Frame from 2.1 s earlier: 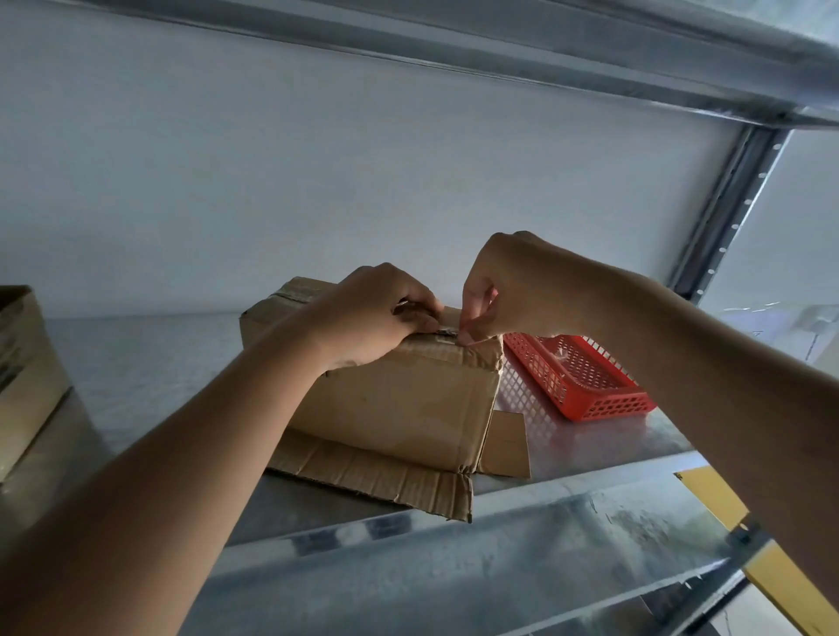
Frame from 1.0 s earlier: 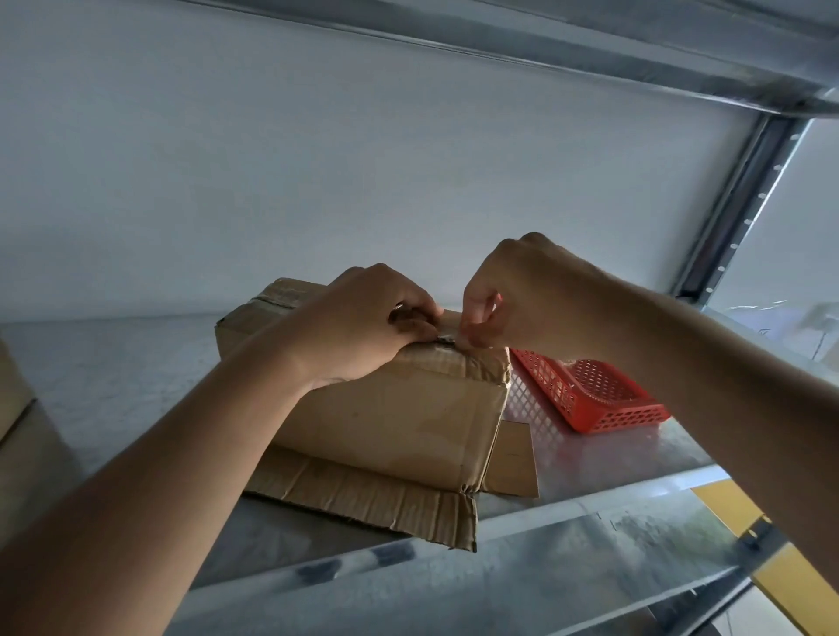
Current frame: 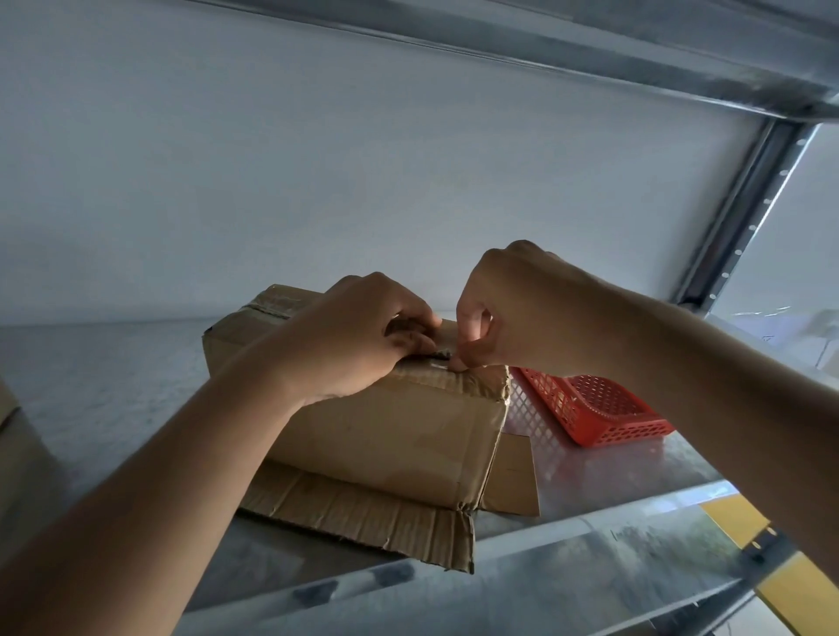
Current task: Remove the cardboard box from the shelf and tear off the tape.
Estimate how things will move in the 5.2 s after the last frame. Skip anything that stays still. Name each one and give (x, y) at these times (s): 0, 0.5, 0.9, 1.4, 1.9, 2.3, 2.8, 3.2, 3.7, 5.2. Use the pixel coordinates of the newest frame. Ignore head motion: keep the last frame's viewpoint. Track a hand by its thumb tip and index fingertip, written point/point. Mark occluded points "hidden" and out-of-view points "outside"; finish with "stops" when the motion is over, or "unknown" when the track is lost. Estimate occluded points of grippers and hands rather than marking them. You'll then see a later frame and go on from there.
brown cardboard box with shipping label: (374, 426) (374, 427) (371, 428) (370, 427) (370, 427) (370, 426) (369, 427) (370, 425) (389, 437) (412, 441)
left hand: (430, 337)/(446, 336) (422, 338)/(443, 323) (421, 336)/(443, 331) (421, 333)/(446, 328) (430, 335)/(445, 348) (452, 350)/(444, 334) (449, 338)/(448, 331) (455, 345)/(463, 329) (463, 345)/(480, 340) (489, 322)/(489, 333)
right hand: (450, 353)/(476, 352) (452, 361)/(461, 361) (457, 366)/(465, 359) (468, 352)/(471, 349) (455, 337)/(446, 344) (486, 329)/(457, 316) (502, 343)/(493, 343) (509, 322)/(498, 327) (503, 345)/(502, 352) (523, 336)/(521, 343)

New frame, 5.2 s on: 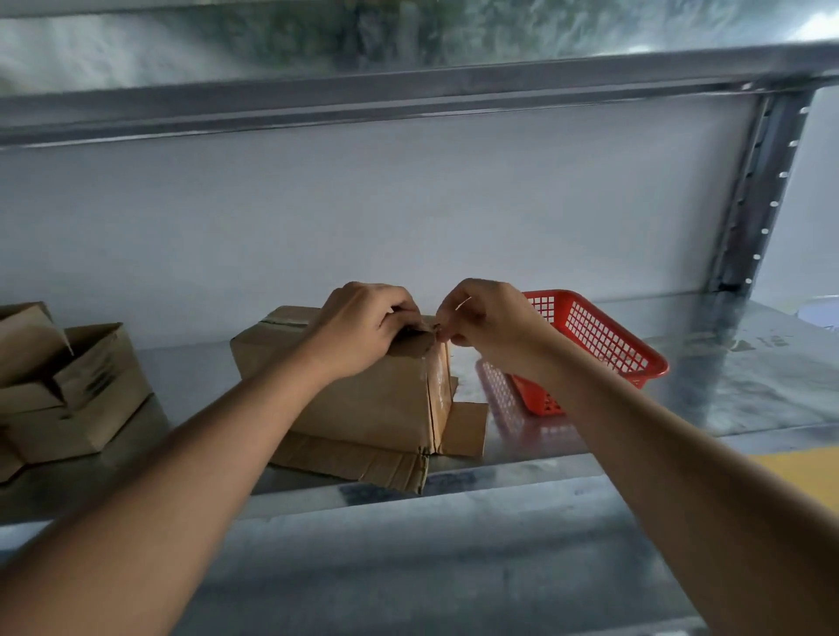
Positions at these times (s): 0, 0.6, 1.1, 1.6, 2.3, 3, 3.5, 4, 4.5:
left hand: (414, 311)/(420, 320) (418, 329)/(420, 313) (440, 348)/(430, 335) (442, 351)/(432, 325) (445, 356)/(420, 335) (441, 348)/(424, 339) (399, 312)/(408, 314) (390, 308)/(404, 314) (387, 300)/(400, 311)
right hand: (446, 320)/(444, 325) (430, 320)/(454, 345) (436, 324)/(458, 331) (435, 329)/(448, 336) (419, 331)/(435, 325) (429, 316)/(441, 320) (427, 314)/(421, 310) (428, 312)/(424, 316) (413, 303)/(413, 310)

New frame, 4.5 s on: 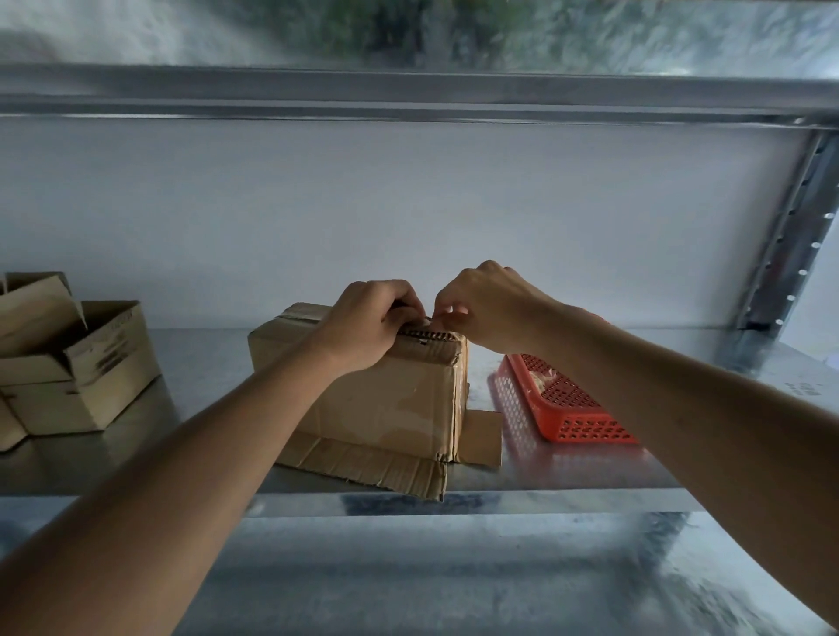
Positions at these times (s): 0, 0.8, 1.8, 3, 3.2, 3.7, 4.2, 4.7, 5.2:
brown cardboard box with shipping label: (375, 397) (371, 396) (373, 396) (389, 400) stops
strip of clear packing tape: hidden hidden hidden (444, 333) (444, 332) (449, 304) (426, 281) (412, 282) (379, 278)
left hand: (408, 307)/(421, 320) (417, 321)/(425, 321) (416, 313)/(415, 325) (429, 341)/(447, 335) (432, 341)/(449, 337) (437, 339)/(447, 327) (418, 300)/(418, 304) (407, 299)/(395, 325) (375, 297)/(356, 329)
right hand: (435, 313)/(434, 319) (458, 338)/(449, 326) (458, 340)/(456, 329) (443, 361)/(457, 354) (445, 364)/(461, 356) (457, 321)/(470, 305) (438, 268)/(452, 280) (423, 335)/(435, 327) (371, 362)/(400, 348)

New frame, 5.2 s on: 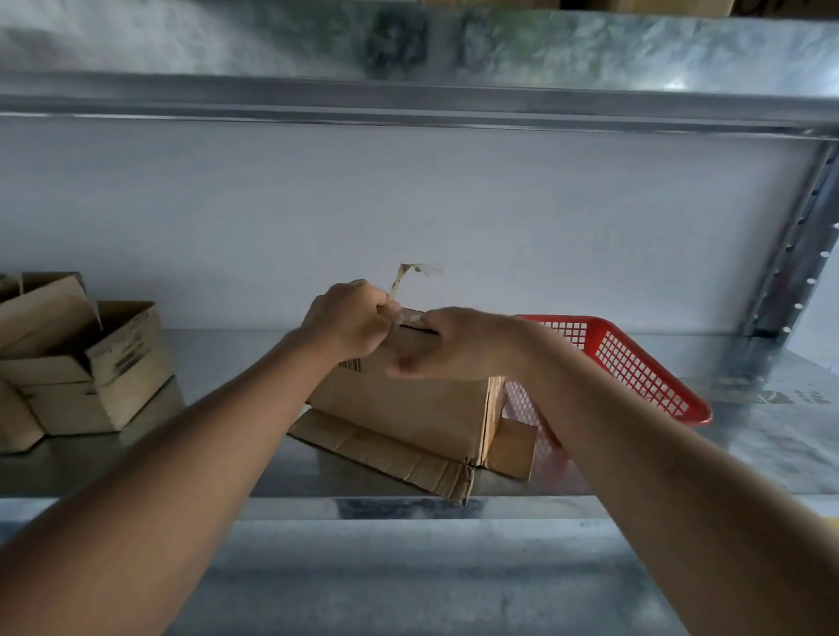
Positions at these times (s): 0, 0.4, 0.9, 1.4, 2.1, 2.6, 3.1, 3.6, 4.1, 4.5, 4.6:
brown cardboard box with shipping label: (409, 400) (424, 382) (424, 386) (422, 381) (374, 374) (376, 374) (376, 374) (388, 366) stops
strip of clear packing tape: (397, 283) (366, 285) (306, 303) (326, 345) (344, 349) (362, 334) (380, 313) (422, 306) (383, 314) (405, 304) (402, 302)
left hand: (393, 302)/(375, 334) (345, 300)/(344, 316) (309, 330)/(310, 334) (317, 373)/(314, 304) (346, 367)/(349, 323) (328, 325)/(354, 323) (321, 272)/(363, 327) (382, 317)/(384, 316) (383, 321)/(384, 320) (389, 323)/(386, 282) (385, 322)/(389, 296)
right hand: (393, 367)/(419, 353) (465, 361)/(432, 315) (383, 344)/(403, 303) (392, 342)/(403, 317) (388, 352)/(354, 332) (391, 339)/(390, 356) (390, 323)/(423, 350) (464, 282)/(449, 303) (393, 324)/(388, 313) (418, 291)/(417, 305) (403, 299)/(410, 331)

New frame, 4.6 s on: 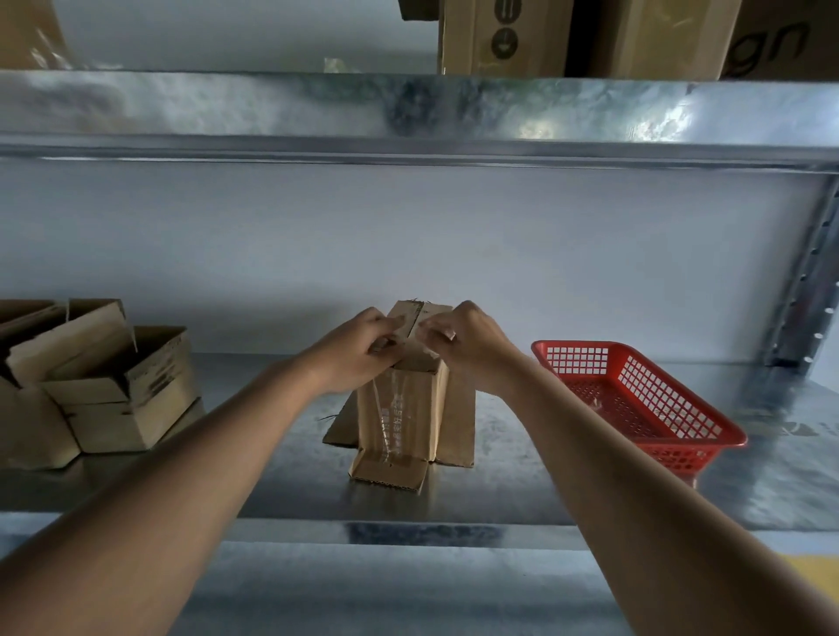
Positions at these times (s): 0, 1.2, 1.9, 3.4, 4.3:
brown cardboard box with shipping label: (405, 392) (404, 393) (424, 393) (468, 405) (467, 420)
strip of clear packing tape: (419, 330) (393, 334) (545, 326) (630, 404) hidden
left hand: (403, 349)/(406, 324) (398, 355)/(383, 302) (474, 355)/(443, 323) (516, 364)/(466, 334) (453, 351)/(448, 377)
right hand: (421, 327)/(427, 358) (411, 337)/(386, 332) (562, 334)/(547, 339) (621, 385)/(640, 397) (515, 341)/(504, 339)

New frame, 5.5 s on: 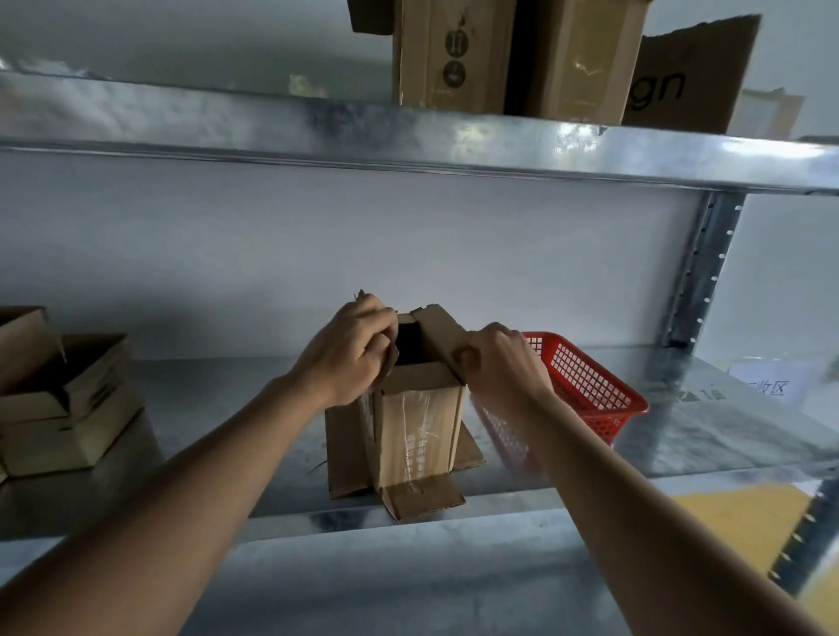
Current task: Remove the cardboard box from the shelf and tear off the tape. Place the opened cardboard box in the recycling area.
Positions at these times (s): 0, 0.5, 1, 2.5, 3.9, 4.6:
brown cardboard box with shipping label: (410, 407) (404, 403) (418, 398) (417, 385) (393, 419) (576, 514)
left hand: (378, 337)/(388, 348) (355, 367)/(364, 349) (378, 348)/(372, 336) (352, 340)/(309, 312) (322, 395)/(308, 365) (515, 446)/(504, 380)
right hand: (477, 352)/(456, 358) (413, 367)/(404, 349) (407, 382)/(478, 333) (461, 389)/(464, 342) (463, 411)/(478, 372) (735, 556)/(756, 486)

